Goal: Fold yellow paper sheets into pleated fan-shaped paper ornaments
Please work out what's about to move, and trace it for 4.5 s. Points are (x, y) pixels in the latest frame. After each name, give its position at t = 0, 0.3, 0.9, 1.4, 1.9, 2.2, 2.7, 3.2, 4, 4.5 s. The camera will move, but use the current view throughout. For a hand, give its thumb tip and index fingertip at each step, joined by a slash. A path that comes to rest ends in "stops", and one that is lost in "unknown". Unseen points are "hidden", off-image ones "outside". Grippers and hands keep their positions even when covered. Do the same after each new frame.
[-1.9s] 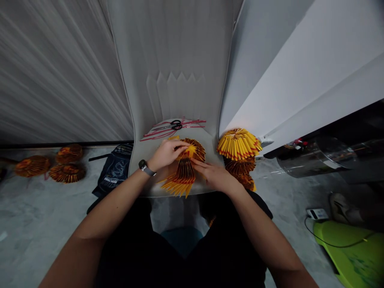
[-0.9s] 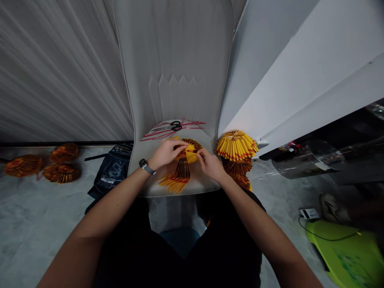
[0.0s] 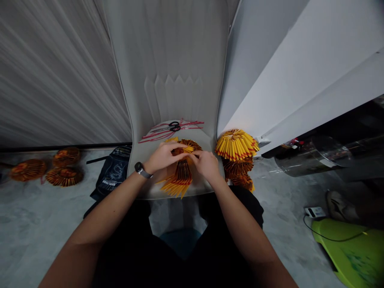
right hand: (187, 154)/(188, 154) (186, 157)/(189, 157) (191, 157)/(191, 156) (187, 175)/(187, 173) (192, 181)/(184, 179) (190, 179)/(187, 177) (195, 166)/(195, 167) (185, 168)/(186, 167) (191, 156)/(191, 156) (190, 154)/(189, 154)

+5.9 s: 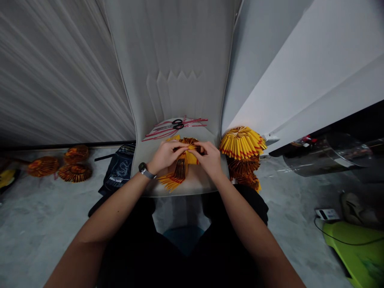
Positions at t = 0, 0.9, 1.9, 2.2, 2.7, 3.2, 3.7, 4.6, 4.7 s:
right hand: (190, 149)/(192, 145) (184, 176)/(185, 170) (192, 171)/(195, 172) (187, 168)/(187, 166) (201, 171)/(188, 166) (198, 174)/(193, 175) (194, 166)/(191, 165) (190, 152)/(192, 154) (190, 152)/(192, 153)

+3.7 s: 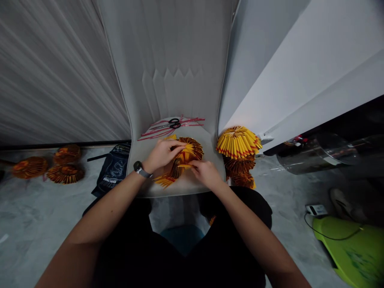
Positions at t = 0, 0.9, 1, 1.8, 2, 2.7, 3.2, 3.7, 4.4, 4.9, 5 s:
right hand: (192, 166)/(188, 164) (188, 151)/(190, 153) (187, 152)/(190, 153) (191, 163)/(189, 160) (180, 173)/(182, 172) (191, 176)/(189, 176) (191, 165)/(192, 166) (195, 172)/(185, 166) (191, 169)/(186, 163) (190, 153)/(189, 158) (190, 152)/(189, 158)

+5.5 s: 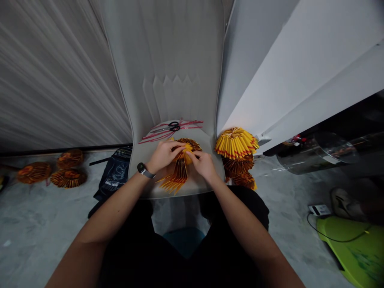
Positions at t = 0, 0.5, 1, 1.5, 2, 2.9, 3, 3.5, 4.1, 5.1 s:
right hand: (187, 153)/(187, 158) (192, 155)/(192, 157) (187, 174)/(186, 172) (187, 174)/(185, 169) (187, 173)/(186, 166) (185, 173)/(183, 165) (186, 173)/(183, 165) (185, 172)/(183, 164) (186, 173)/(183, 169) (191, 167)/(189, 167)

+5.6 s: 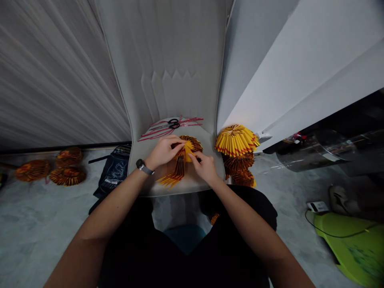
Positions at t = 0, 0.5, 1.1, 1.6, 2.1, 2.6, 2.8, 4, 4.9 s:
right hand: (189, 155)/(188, 157) (189, 152)/(189, 154) (192, 154)/(193, 153) (191, 161)/(191, 155) (186, 165)/(184, 161) (191, 170)/(185, 169) (191, 170)/(191, 171) (191, 149)/(189, 154) (192, 153)/(192, 154)

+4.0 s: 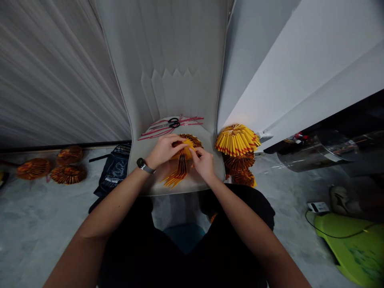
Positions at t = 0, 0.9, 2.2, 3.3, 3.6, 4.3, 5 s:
right hand: (190, 149)/(189, 153) (191, 152)/(192, 154) (185, 162)/(185, 159) (193, 164)/(184, 162) (193, 155)/(191, 155) (192, 148)/(191, 154) (191, 149)/(191, 139)

